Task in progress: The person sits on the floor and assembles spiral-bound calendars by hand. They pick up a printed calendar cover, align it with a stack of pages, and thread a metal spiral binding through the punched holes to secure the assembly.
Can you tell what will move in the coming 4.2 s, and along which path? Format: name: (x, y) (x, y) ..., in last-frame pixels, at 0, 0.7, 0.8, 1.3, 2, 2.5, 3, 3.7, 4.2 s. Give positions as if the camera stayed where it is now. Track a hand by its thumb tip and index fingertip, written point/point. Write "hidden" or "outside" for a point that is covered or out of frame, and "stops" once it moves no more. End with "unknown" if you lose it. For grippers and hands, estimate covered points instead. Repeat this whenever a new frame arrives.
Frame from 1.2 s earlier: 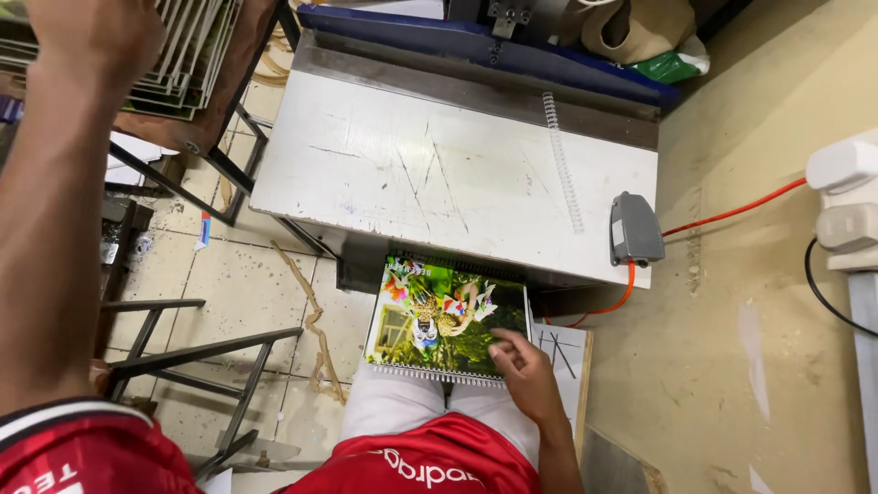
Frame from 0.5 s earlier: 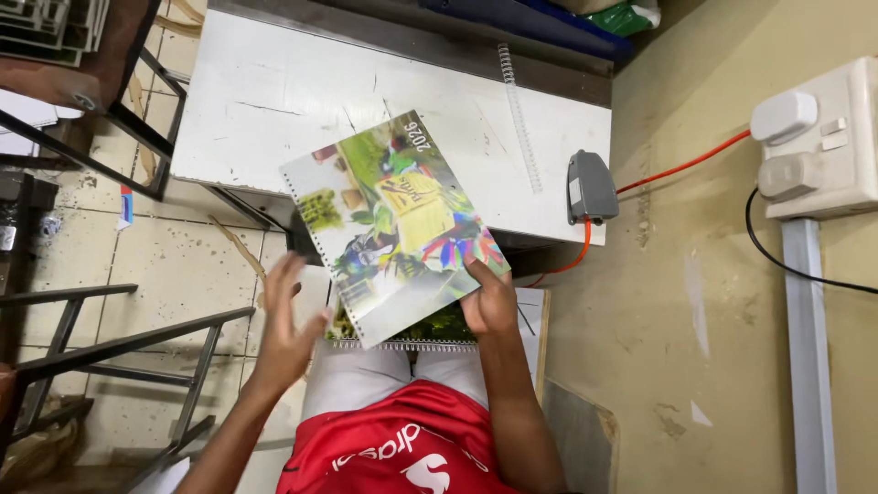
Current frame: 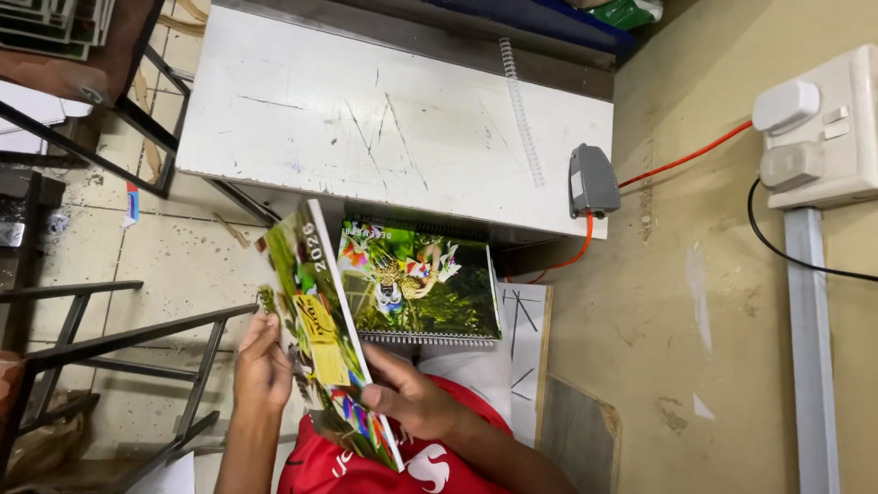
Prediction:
stack of calendar pages with 2026 cover: (327, 336) (359, 286) (363, 265) (382, 264) (391, 259) (429, 128) (433, 120) (406, 200) (401, 197)
December calendar sheet with white back: hidden (615, 182) (603, 207) (394, 296) (399, 260) (429, 128) (433, 120) (406, 200) (401, 197)
white metal spiral binding: (521, 113) (521, 113) (521, 113) (521, 113) (521, 113) (521, 113) (521, 113) (522, 89) (414, 216)
left hand: (280, 320)/(278, 309) (297, 280)/(293, 281) (314, 257)/(293, 255) (323, 255)/(317, 243) (306, 230)/(348, 239) (358, 129)/(344, 104) (360, 143)/(347, 123) (342, 230)/(339, 217) (300, 246)/(333, 251)
right hand: (374, 386)/(343, 337) (623, 312)/(630, 278) (605, 289)/(607, 262) (457, 279)/(457, 254) (497, 239)/(494, 229) (496, 174)/(512, 147) (504, 175)/(516, 154) (522, 143)/(539, 134) (454, 233)/(451, 209)

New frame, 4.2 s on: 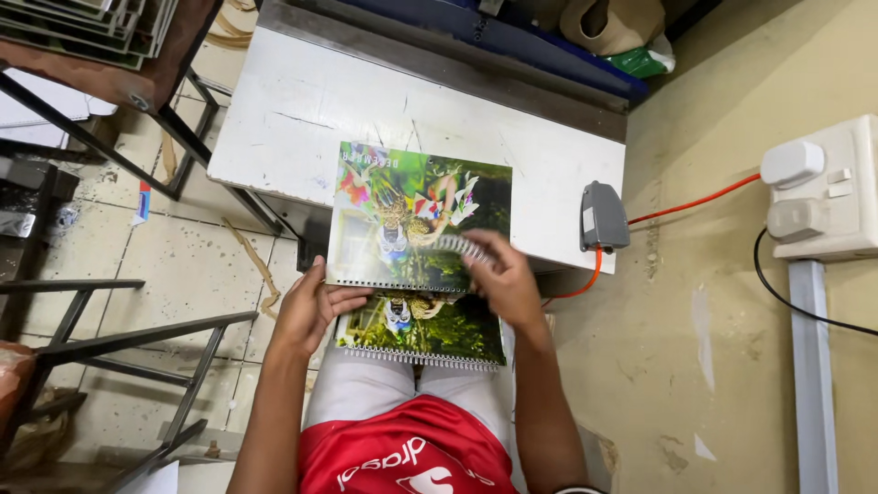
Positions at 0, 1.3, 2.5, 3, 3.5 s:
stack of calendar pages with 2026 cover: (418, 220) (423, 220) (423, 223) (425, 217) (412, 258)
December calendar sheet with white back: (418, 220) (423, 220) (423, 223) (425, 217) (412, 258)
white metal spiral binding: (464, 248) (402, 297) (434, 293) (437, 287) (382, 303)
left hand: (317, 260)/(347, 267) (335, 280)/(343, 280) (350, 275)/(350, 276) (363, 283)/(348, 286) (355, 296)/(341, 277)
right hand: (470, 259)/(468, 236) (442, 303)/(428, 282) (491, 286)/(485, 296) (488, 292)/(487, 289) (512, 321)/(468, 331)

